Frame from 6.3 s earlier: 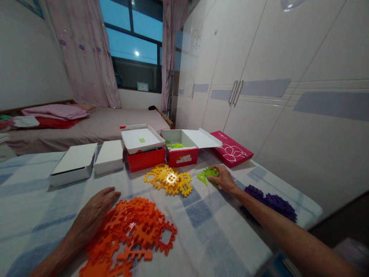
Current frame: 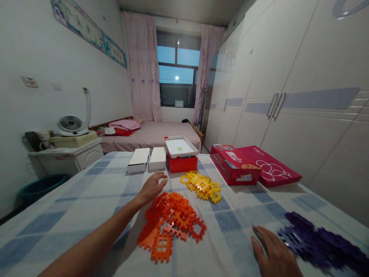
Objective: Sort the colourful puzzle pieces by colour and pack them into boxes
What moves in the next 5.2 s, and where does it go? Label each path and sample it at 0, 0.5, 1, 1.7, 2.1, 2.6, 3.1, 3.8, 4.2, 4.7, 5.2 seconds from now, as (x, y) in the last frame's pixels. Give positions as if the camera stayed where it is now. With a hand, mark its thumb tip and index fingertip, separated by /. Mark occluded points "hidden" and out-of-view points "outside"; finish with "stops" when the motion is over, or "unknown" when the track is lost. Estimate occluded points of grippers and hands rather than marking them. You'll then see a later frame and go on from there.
white patterned shoebox lid: (180, 147) (181, 146) (179, 142) (162, 147) (162, 152) (161, 154) stops
red shoebox base: (183, 163) (183, 163) (183, 163) (185, 153) (223, 157) (240, 193) (269, 252) (260, 232) stops
purple puzzle pieces: (323, 246) (323, 246) (323, 246) (323, 246) (323, 246) (323, 246) (323, 246) (316, 240) (301, 228) (311, 224) (279, 218)
left hand: (167, 178)/(168, 178) (178, 158)/(179, 152) (173, 151)/(174, 151) (154, 159)/(155, 158) (154, 160)/(155, 160) (157, 165)/(157, 162) (206, 209)/(208, 201) (210, 224)/(222, 210) (217, 232)/(236, 225) (216, 230)/(236, 223) (215, 229)/(234, 222)

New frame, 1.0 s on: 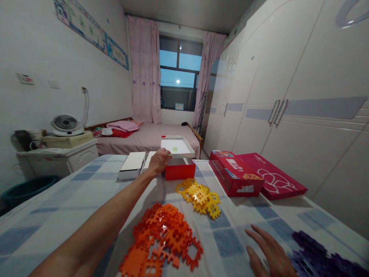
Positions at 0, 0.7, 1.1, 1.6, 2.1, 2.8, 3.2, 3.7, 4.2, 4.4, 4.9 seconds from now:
white patterned shoebox lid: (176, 147) (158, 152) (157, 156) (156, 160) stops
red shoebox base: (180, 168) (182, 159) (224, 167) (243, 211) outside (267, 263) stops
purple puzzle pieces: (326, 258) (326, 258) (326, 258) (326, 258) (326, 258) (331, 271) (311, 252) (325, 251) (300, 262) (287, 275) (287, 275)
left hand: (169, 157)/(171, 156) (148, 164)/(149, 164) (148, 166)/(149, 165) (151, 171)/(152, 168) (203, 227)/(206, 217) (207, 245)/(222, 230) (215, 259)/(239, 253) (215, 255)/(238, 249) (213, 254)/(235, 247) (213, 254)/(237, 248) (212, 253)/(236, 250)

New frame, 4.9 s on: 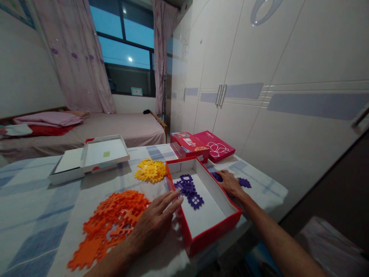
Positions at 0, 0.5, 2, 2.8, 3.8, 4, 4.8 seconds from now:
left hand: (166, 211)/(182, 201) (165, 212)/(182, 202) (165, 212)/(182, 201) (166, 211)/(182, 200) (165, 211)/(182, 201) (165, 212)/(182, 202) (164, 210)/(176, 194)
right hand: (213, 180)/(215, 173) (216, 175)/(219, 175) (218, 166)/(216, 164) (228, 182)/(232, 175) (234, 176)/(238, 171) (239, 181)/(242, 178) (184, 244)/(188, 233)

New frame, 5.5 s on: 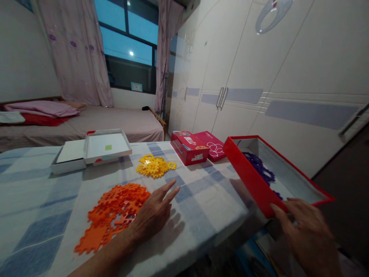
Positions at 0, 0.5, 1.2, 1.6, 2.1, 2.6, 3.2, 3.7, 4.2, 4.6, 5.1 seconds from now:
white patterned shoebox lid: (108, 145) (108, 145) (108, 145) (107, 145) (135, 135) (227, 130) (252, 168) (253, 172) (251, 172) stops
red shoebox base: (268, 174) (253, 180) (240, 182) stops
left hand: (165, 203)/(180, 188) (165, 202)/(179, 189) (161, 198)/(174, 184) (107, 163)/(111, 151) (126, 160)/(130, 157) (150, 188)/(158, 177) (133, 188)/(139, 178) (132, 188)/(138, 179) (133, 189)/(138, 181) stops
right hand: (279, 213)/(269, 209) (261, 198)/(258, 200) (191, 177)/(192, 165) (159, 171)/(158, 162) (151, 163)/(151, 156) (244, 160)/(248, 155) (274, 186)/(268, 173) (277, 191)/(266, 178) (268, 195)/(262, 179) (263, 201)/(257, 180) unknown

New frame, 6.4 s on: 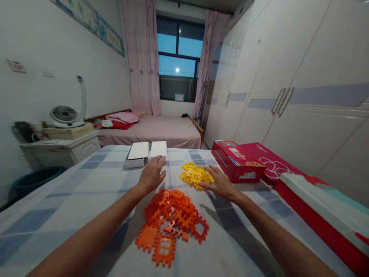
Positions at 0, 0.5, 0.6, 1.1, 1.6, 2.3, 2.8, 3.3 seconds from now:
small white box with flap lid: (159, 150) (158, 151) (159, 150) (173, 161) (187, 167) (184, 171) stops
yellow puzzle pieces: (196, 176) (196, 181) (201, 184) (212, 194) (216, 195) (218, 195) (218, 196) (216, 194)
left hand: (164, 171)/(166, 163) (159, 165)/(160, 157) (159, 165)/(160, 158) (172, 172)/(174, 172) (196, 168)/(191, 162) (175, 161)/(174, 149) (151, 166)/(149, 156) (176, 175)/(176, 168)
right hand: (202, 183)/(204, 168) (182, 177)/(184, 171) (186, 181)/(187, 174) (204, 194)/(203, 187) (205, 196)/(204, 186) (209, 191)/(209, 186) (209, 186)/(211, 186) (219, 177)/(220, 181)

